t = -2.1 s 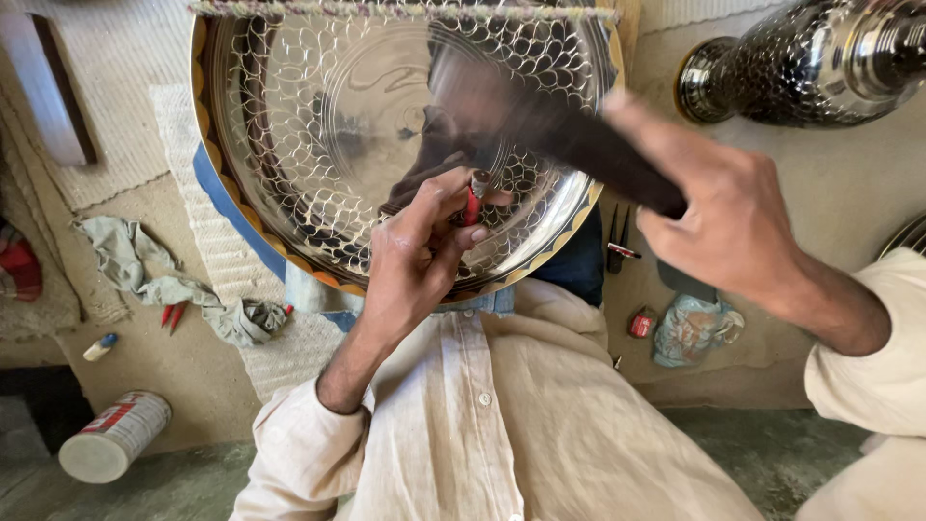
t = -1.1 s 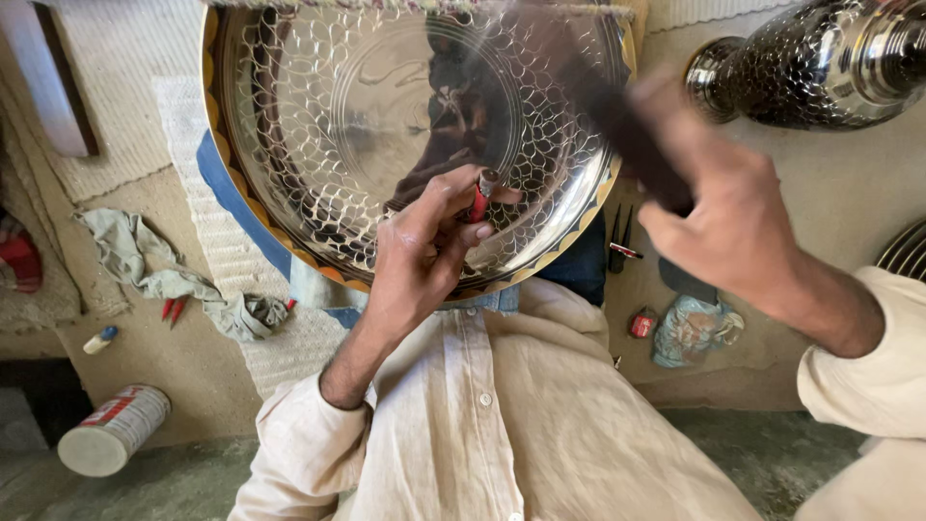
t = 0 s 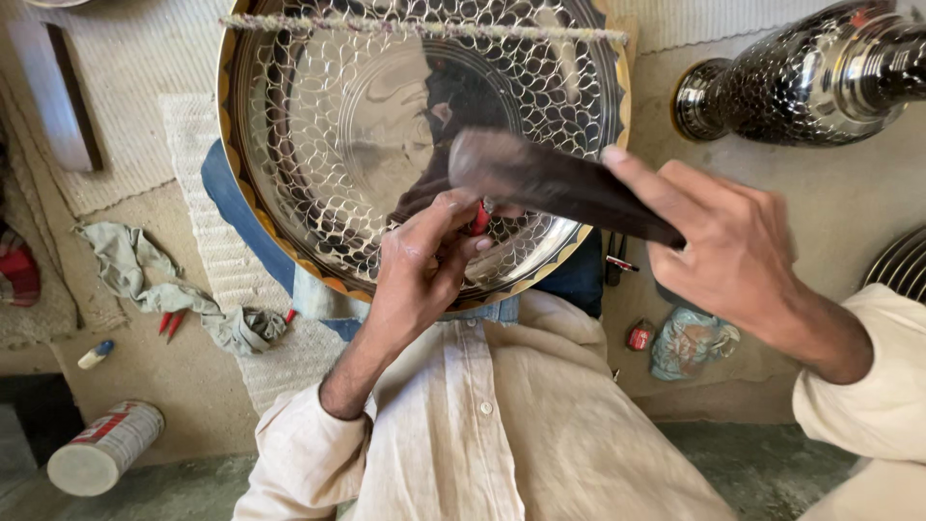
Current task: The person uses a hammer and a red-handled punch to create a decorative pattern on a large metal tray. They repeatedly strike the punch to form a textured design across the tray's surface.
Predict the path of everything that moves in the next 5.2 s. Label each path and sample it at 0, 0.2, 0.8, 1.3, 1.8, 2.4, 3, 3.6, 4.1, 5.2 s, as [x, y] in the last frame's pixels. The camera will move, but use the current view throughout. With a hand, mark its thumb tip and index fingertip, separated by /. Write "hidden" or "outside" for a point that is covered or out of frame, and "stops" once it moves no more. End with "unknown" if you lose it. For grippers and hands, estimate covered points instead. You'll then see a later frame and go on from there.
dark wooden mallet bar: [567, 187] [569, 178] [586, 177] [718, 248] [711, 198] [664, 183] [585, 170] [565, 178] [647, 136] [583, 201]
red-handled metal punch: [479, 219] [482, 218] [483, 219] [468, 210] [452, 201] [478, 224] [483, 220] [481, 223] [484, 218] [488, 226]
left hand: [478, 233]/[483, 190] [477, 234]/[489, 182] [479, 242]/[494, 195] [447, 351]/[452, 304] [465, 232]/[468, 176] [479, 247]/[492, 188] [479, 245]/[495, 188] [480, 248]/[500, 195] [483, 247]/[500, 195] [485, 250]/[509, 200]
right hand: [659, 216]/[614, 144] [663, 223]/[618, 141] [658, 245]/[649, 146] [600, 251]/[680, 206] [608, 266]/[653, 223] [647, 250]/[752, 193] [635, 247]/[642, 157] [624, 240]/[629, 160] [628, 242]/[686, 139] [644, 244]/[642, 180]

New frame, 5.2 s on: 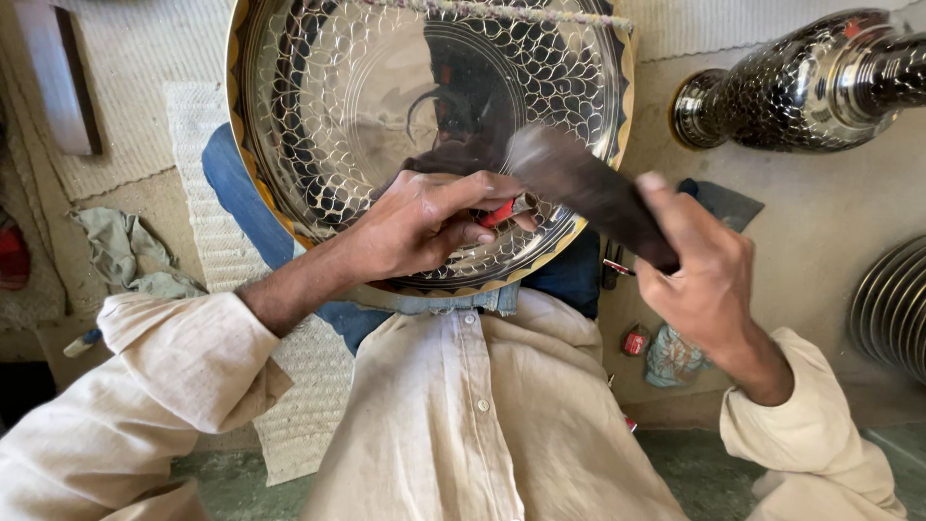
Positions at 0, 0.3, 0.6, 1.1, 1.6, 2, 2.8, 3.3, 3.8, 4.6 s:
dark wooden mallet bar: [593, 194] [706, 151] [584, 197] [616, 173] [602, 168] [701, 224] [573, 193] [586, 166] [648, 142] [670, 148]
red-handled metal punch: [501, 213] [503, 209] [501, 213] [504, 208] [496, 196] [483, 179] [502, 210] stops
left hand: [496, 237]/[523, 187] [495, 235]/[523, 180] [497, 230]/[524, 174] [498, 230]/[528, 178] [497, 213]/[521, 170] [485, 212]/[495, 145] [496, 232]/[529, 183] stops
right hand: [652, 239]/[654, 173] [643, 251]/[717, 148] [652, 244]/[637, 179] [643, 246]/[671, 162] [642, 248]/[651, 166] [584, 240]/[607, 232] [639, 262]/[640, 211] [630, 246]/[647, 172] [628, 240]/[665, 154] [638, 232]/[665, 180]

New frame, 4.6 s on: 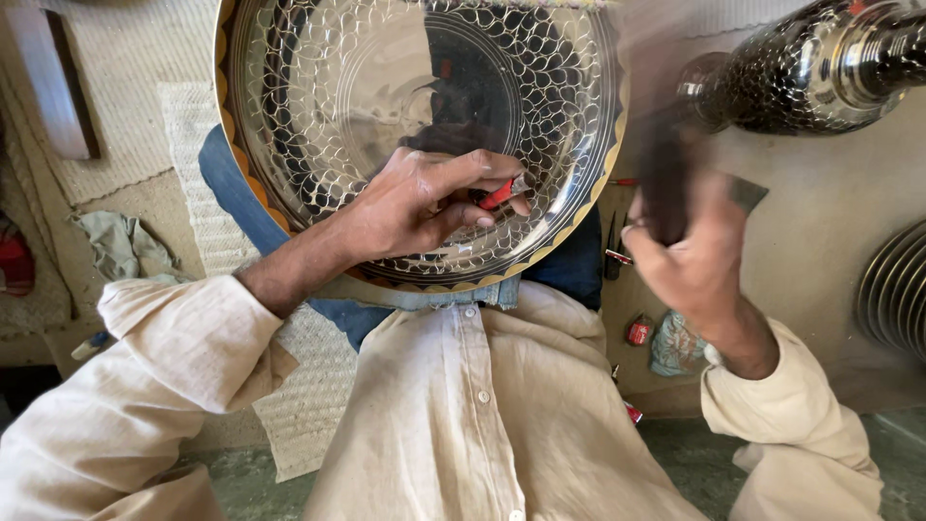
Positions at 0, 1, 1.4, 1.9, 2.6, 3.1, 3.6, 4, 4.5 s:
dark wooden mallet bar: [663, 130] [748, 126] [698, 122] [553, 150] [568, 126] [601, 109] [623, 100] [633, 111] [831, 181]
red-handled metal punch: [499, 194] [491, 187] [495, 194] [496, 196] [504, 192] [503, 192] [499, 190] [488, 171] [500, 189]
left hand: [487, 222]/[517, 173] [495, 222]/[501, 162] [492, 225]/[504, 173] [495, 223]/[504, 162] [501, 220]/[514, 163] [501, 220]/[512, 161] [503, 218]/[511, 161] [486, 202]/[486, 148] [495, 219]/[504, 160]
right hand: [633, 216]/[659, 163] [637, 222]/[698, 188] [653, 229]/[701, 152] [635, 201]/[644, 103] [647, 200]/[660, 94] [637, 206]/[652, 119] [642, 212]/[668, 112] [620, 199]/[675, 108] [700, 196]/[872, 121]

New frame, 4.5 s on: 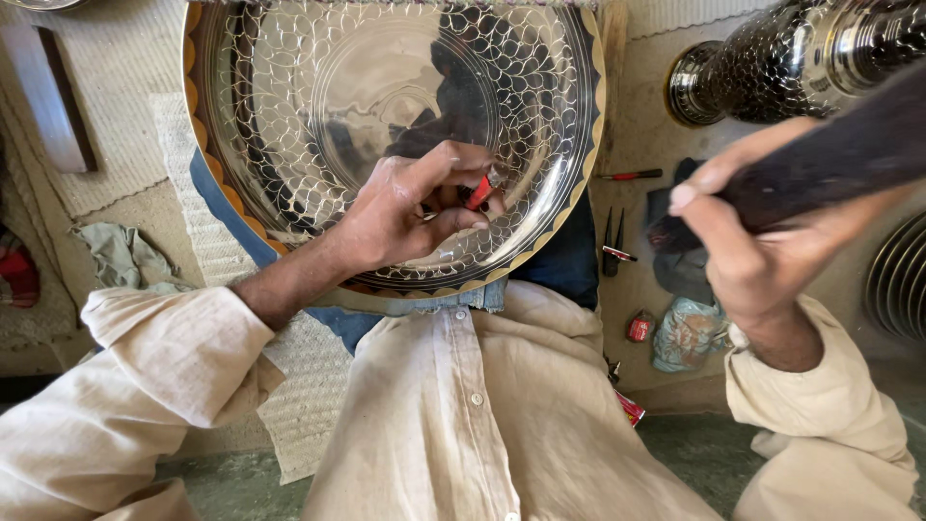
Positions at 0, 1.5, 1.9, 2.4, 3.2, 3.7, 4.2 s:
dark wooden mallet bar: [810, 171] [610, 118] [558, 152] [633, 113] [566, 139] [786, 76] [618, 74]
red-handled metal punch: [482, 190] [479, 192] [478, 196] [483, 193] [454, 169] [463, 174] [465, 172]
left hand: [479, 219]/[484, 160] [481, 220]/[495, 160] [477, 220]/[497, 170] [479, 220]/[499, 171] [466, 193]/[448, 131] [469, 198]/[459, 145] [469, 197]/[461, 143]
right hand: [682, 190]/[848, 108] [621, 200]/[645, 100] [638, 199]/[617, 127] [629, 208]/[678, 99] [648, 178]/[630, 119] [644, 153]/[676, 96] [627, 161]/[613, 74]

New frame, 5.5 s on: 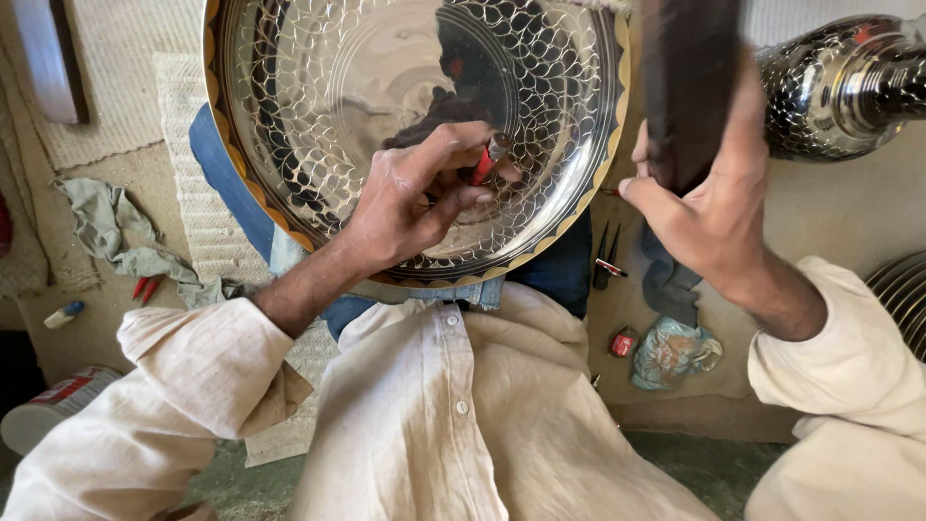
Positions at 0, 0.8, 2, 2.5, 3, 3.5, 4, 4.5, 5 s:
dark wooden mallet bar: [690, 80] [751, 72] [561, 101] [625, 84] [660, 77] [544, 121] [558, 107] [579, 91] [559, 128]
right hand: [628, 167]/[670, 72] [657, 149]/[814, 37] [641, 164]/[638, 70] [652, 158]/[668, 39] [634, 167]/[691, 24] [652, 171]/[584, 81] [633, 182]/[610, 83] [644, 181]/[644, 79] [664, 177]/[622, 106]

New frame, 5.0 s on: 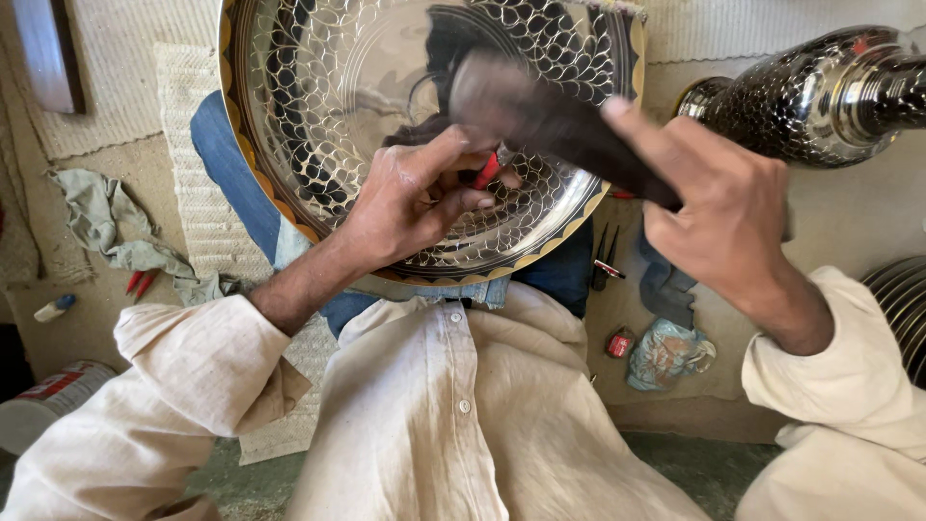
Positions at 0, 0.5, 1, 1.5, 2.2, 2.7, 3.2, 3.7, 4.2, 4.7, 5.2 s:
dark wooden mallet bar: [567, 127] [585, 119] [644, 106] [576, 147] [618, 131] [710, 193] [772, 252] [681, 199] [712, 153] [775, 120] [633, 85]
red-handled metal punch: [488, 171] [491, 173] [493, 171] [494, 176] [496, 181] [419, 280] [394, 280] [374, 280] [489, 204] stops
large round patterned metal tray: [431, 72] [431, 72] [431, 72] [431, 72] [431, 72] [431, 72] [455, 106] [454, 68] stops
left hand: [486, 193]/[499, 138] [484, 195]/[503, 140] [484, 195]/[506, 142] [487, 202]/[512, 152] [484, 201]/[510, 151] [451, 309]/[453, 279] [363, 399]/[359, 346] [434, 280]/[417, 215] [500, 234]/[487, 163] stops
right hand: [669, 179]/[632, 107] [637, 193]/[659, 100] [640, 195]/[683, 97] [650, 185]/[630, 124] [656, 203]/[682, 110] [629, 253]/[704, 178] [614, 250]/[657, 223] [619, 267]/[646, 233] [654, 268]/[690, 210] [689, 201]/[774, 73] [655, 204]/[675, 54]

